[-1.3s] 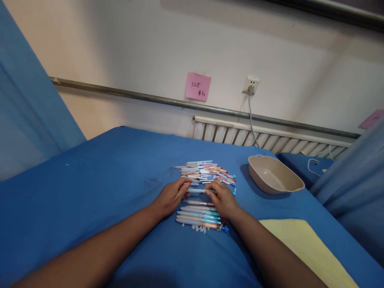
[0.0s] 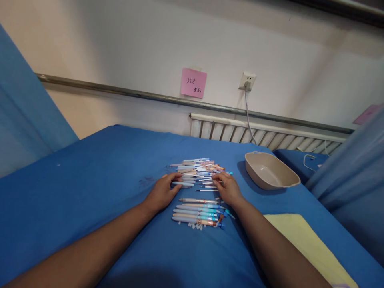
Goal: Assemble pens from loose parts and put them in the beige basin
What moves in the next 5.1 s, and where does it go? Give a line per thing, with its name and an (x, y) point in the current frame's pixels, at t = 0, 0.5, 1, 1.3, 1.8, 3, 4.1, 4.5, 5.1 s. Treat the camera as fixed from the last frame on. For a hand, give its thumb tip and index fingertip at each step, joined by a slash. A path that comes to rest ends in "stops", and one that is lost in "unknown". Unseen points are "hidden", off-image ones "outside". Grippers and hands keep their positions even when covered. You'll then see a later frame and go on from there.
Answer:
white pen with orange print: (198, 201) (195, 201) (197, 199) (195, 193) (194, 191) (194, 191) (183, 184) (185, 183) hidden
left hand: (181, 185)/(182, 176) (185, 194)/(190, 187) (186, 196)/(192, 188) (188, 195)/(193, 189) (189, 193)/(194, 184) (189, 194)/(192, 179) (186, 186)/(188, 178) (184, 187)/(187, 178) (187, 190)/(191, 186)
right hand: (215, 181)/(212, 179) (204, 202)/(202, 201) (206, 200)/(205, 199) (205, 197)/(202, 197) (202, 195)/(200, 194) (201, 194)/(201, 193) (209, 183)/(209, 182) (212, 182)/(212, 179) (204, 208)/(200, 205)

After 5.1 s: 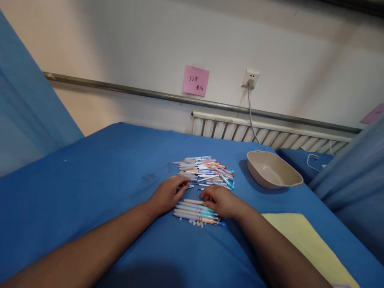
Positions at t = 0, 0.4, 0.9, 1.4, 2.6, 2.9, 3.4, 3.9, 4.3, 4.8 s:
peach pen: (197, 202) (197, 193) (197, 188) (195, 189) (190, 181) (181, 173) hidden hidden hidden hidden
pale lavender pen with teal end: (196, 206) (196, 206) (196, 206) (196, 206) (196, 206) (196, 206) (193, 206) (195, 193) (195, 190) (195, 189)
left hand: (188, 187)/(192, 183) (193, 196)/(198, 192) (191, 188)/(195, 184) (191, 190)/(195, 175) (184, 180)/(186, 171) (180, 175)/(179, 167) (181, 179)/(182, 172) (190, 196)/(194, 190) (192, 194)/(195, 181) (187, 185)/(191, 181)
right hand: (205, 204)/(201, 202) (203, 196)/(200, 190) (204, 190)/(202, 191) (203, 190)/(202, 189) (206, 188)/(203, 185) (208, 185)/(207, 186) (203, 207)/(200, 202) (204, 197)/(201, 196) (203, 193)/(202, 193) (205, 191)/(204, 190)

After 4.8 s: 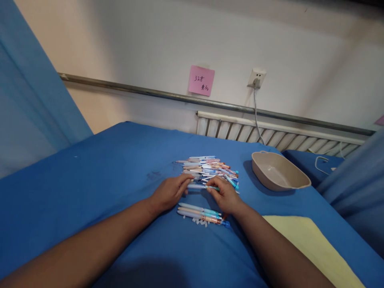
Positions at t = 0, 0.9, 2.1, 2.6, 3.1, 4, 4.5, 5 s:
light blue pen with teal end: (199, 209) (199, 209) (198, 204) (201, 192) (199, 190) (190, 189) (189, 206) (189, 206)
left hand: (191, 183)/(195, 179) (188, 180)/(190, 172) (191, 191)/(195, 188) (195, 193)/(198, 190) (194, 189)/(197, 177) (186, 182)/(190, 174) (195, 188)/(196, 188) (191, 186)/(194, 183)
right hand: (209, 189)/(208, 189) (211, 187)/(208, 185) (209, 207)/(204, 205) (205, 195)/(203, 195) (206, 192)/(204, 192) (216, 184)/(215, 184) (208, 190)/(206, 189) (204, 212)/(202, 205)

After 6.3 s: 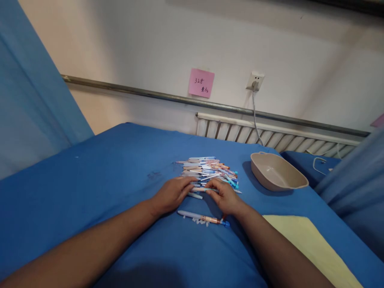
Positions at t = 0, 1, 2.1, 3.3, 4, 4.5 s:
peach pen with teal end: (201, 189) (192, 187) hidden hidden hidden hidden
lavender pen with orange and blue end: (202, 218) (202, 218) (200, 217) (200, 192) (196, 188) (192, 183)
left hand: (194, 188)/(198, 182) (190, 188)/(194, 181) (196, 187)/(197, 188) (196, 194)/(199, 182) (189, 184)/(192, 177) (187, 185)/(190, 176)
right hand: (208, 192)/(206, 191) (215, 186)/(213, 185) (206, 222)/(206, 214) (206, 195)/(206, 195) (210, 190)/(211, 188) (217, 184)/(216, 186)

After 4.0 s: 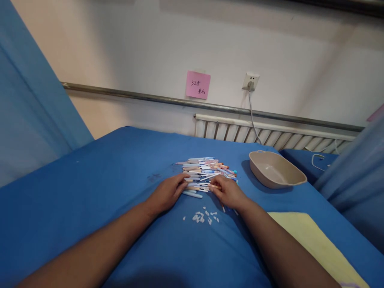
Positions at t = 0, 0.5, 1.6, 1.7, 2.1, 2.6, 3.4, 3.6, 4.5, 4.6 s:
left hand: (188, 183)/(191, 177) (187, 185)/(190, 176) (209, 197)/(208, 175) (209, 192)/(207, 172) (198, 194)/(198, 170) (193, 193)/(189, 169) (176, 183)/(177, 181) (178, 185)/(179, 183) (199, 192)/(199, 191) (199, 192)/(198, 191)
right hand: (210, 189)/(211, 187) (216, 183)/(216, 185) (208, 194)/(210, 176) (207, 190)/(209, 173) (212, 190)/(215, 173) (221, 186)/(229, 174) (233, 174)/(228, 173) (233, 173)/(229, 174) (226, 178)/(225, 177) (224, 180)/(222, 179)

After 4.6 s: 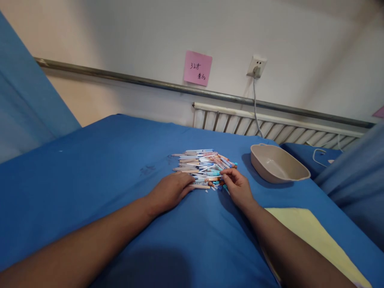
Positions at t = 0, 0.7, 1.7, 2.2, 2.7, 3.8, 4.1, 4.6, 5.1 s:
peach pen barrel: (200, 186) (198, 191) (198, 191) (198, 191) (198, 191) (202, 193) (202, 194) (198, 179) (197, 178)
thin white pen refill: hidden hidden hidden hidden (207, 177) (219, 177) stops
left hand: (195, 187)/(195, 185) (190, 179)/(191, 179) (188, 177)/(191, 176) (189, 179)/(192, 179) (190, 179)/(195, 179) (199, 198)/(203, 192) (200, 194)/(203, 194) (194, 182)/(194, 181) (194, 181)/(194, 180)
right hand: (223, 175)/(221, 174) (234, 168)/(232, 168) (221, 184)/(215, 182) (218, 184)/(216, 185) (215, 182)/(214, 183) (225, 176)/(225, 178) (226, 174)/(226, 176) (232, 169)/(232, 176) (231, 170)/(232, 176)

